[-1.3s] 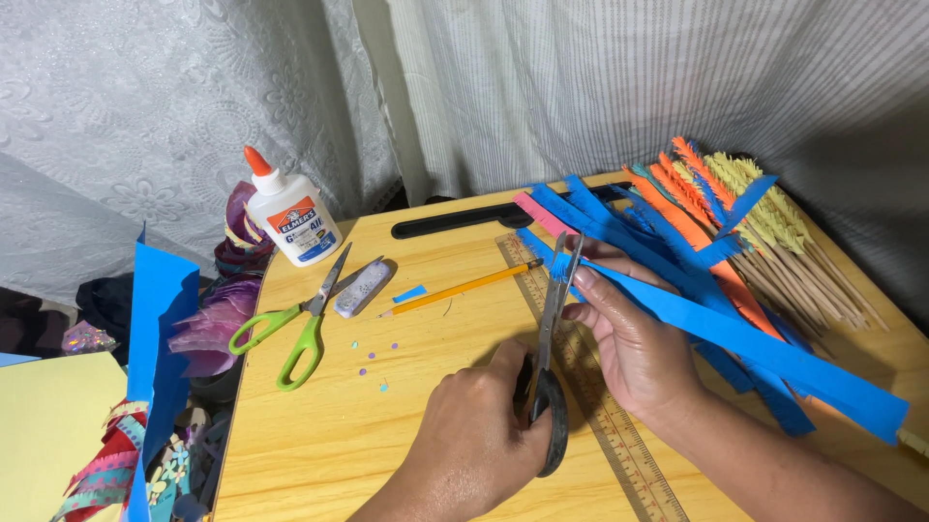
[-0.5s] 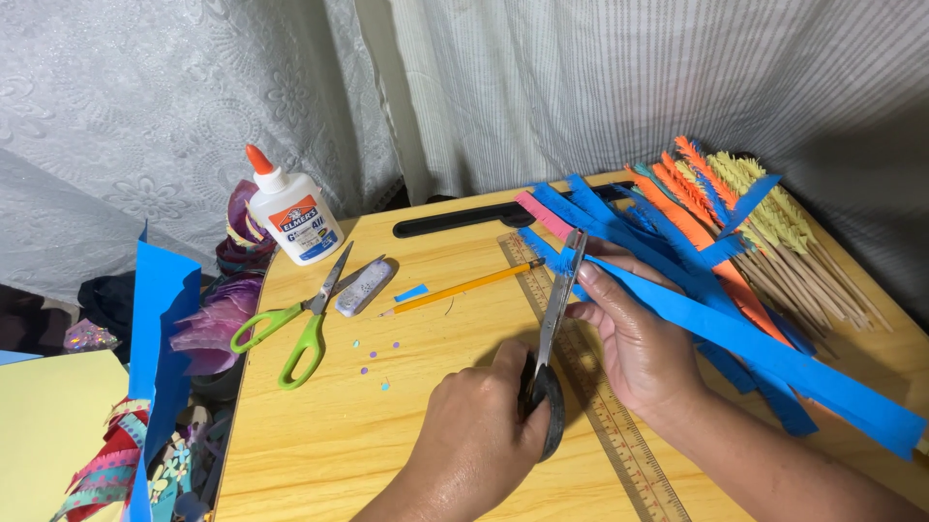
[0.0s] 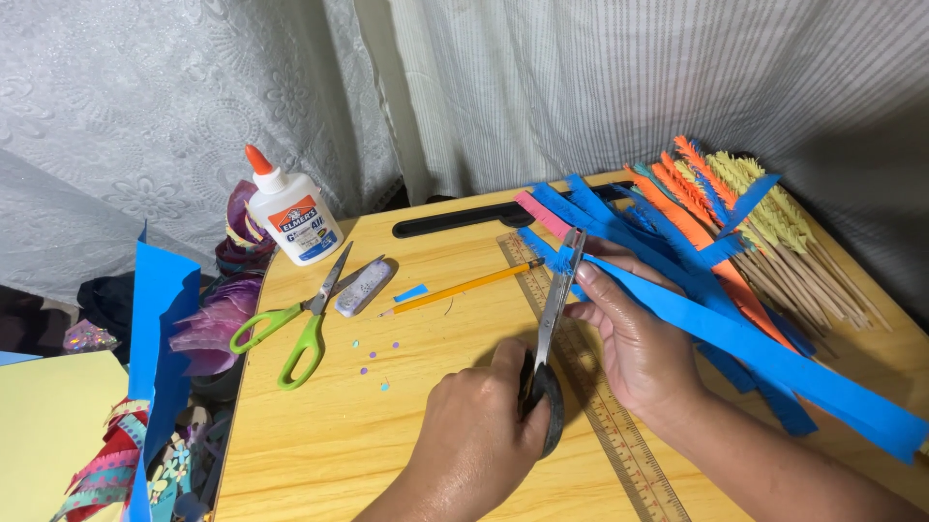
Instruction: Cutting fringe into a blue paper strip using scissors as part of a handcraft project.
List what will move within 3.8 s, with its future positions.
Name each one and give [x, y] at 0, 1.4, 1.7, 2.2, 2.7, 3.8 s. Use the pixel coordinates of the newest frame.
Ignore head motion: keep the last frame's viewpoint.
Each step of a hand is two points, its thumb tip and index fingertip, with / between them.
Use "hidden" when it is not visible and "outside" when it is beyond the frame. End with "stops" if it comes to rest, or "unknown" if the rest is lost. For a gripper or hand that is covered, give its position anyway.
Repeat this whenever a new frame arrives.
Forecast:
left hand: [538, 399]/[527, 367] [536, 400]/[528, 372] [540, 401]/[528, 387] [539, 400]/[529, 383] [538, 399]/[531, 381] [534, 400]/[527, 368]

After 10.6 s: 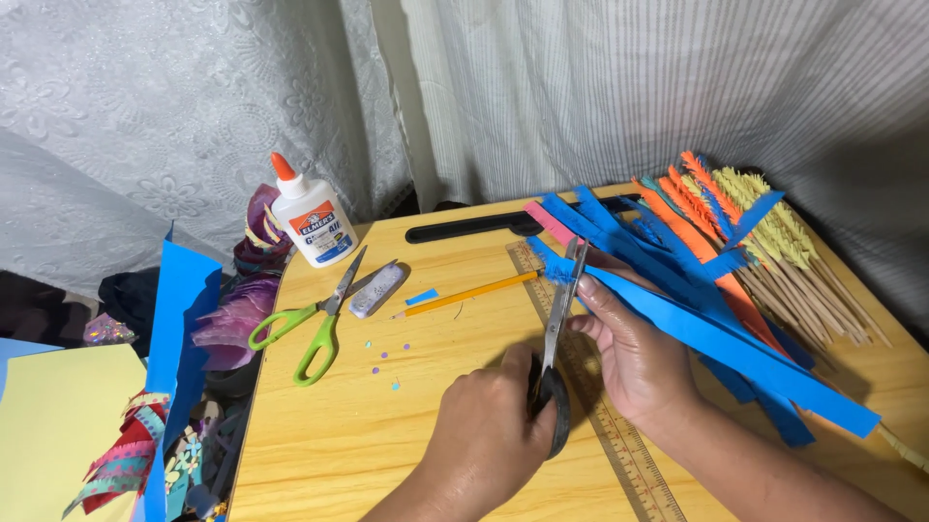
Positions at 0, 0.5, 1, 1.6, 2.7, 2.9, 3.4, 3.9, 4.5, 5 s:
long blue fringed paper strip: [713, 338] [705, 333] [704, 332] [714, 334] [698, 323] [708, 331] [699, 327] [696, 324] [712, 329] [732, 330]
right hand: [582, 285]/[579, 253] [580, 284]/[577, 250] [581, 282]/[579, 253] [582, 284]/[579, 253] [582, 284]/[579, 249] [584, 284]/[582, 253] [585, 287]/[580, 253] [582, 286]/[580, 256] [590, 282]/[584, 256] [632, 269]/[587, 251]

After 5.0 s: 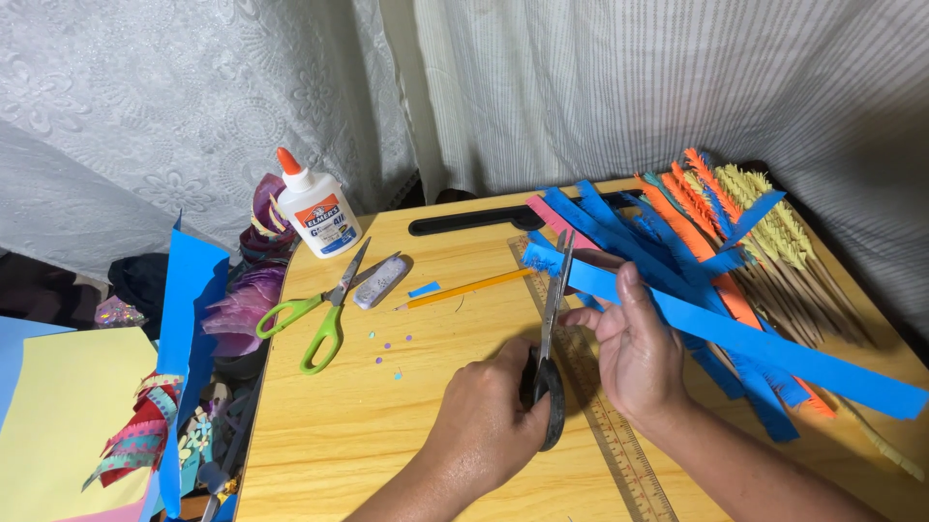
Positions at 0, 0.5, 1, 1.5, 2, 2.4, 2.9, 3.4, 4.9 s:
black-handled scissors: [546, 348] [548, 349] [551, 350] [553, 354] [551, 350] [551, 349] [552, 352] [551, 351] [439, 280]
long blue fringed paper strip: [723, 331] [716, 333] [711, 324] [705, 323] [702, 325] [706, 326] [700, 317] [696, 317] [695, 305]
left hand: [545, 394]/[544, 370] [542, 400]/[543, 374] [547, 400]/[545, 379] [551, 401]/[544, 374] [548, 401]/[548, 367] [546, 399]/[541, 369] [552, 400]/[550, 369] [550, 398]/[543, 377] [500, 325]/[469, 302]
right hand: [630, 269]/[587, 250] [585, 286]/[587, 258] [591, 281]/[585, 255] [586, 284]/[580, 262] stops

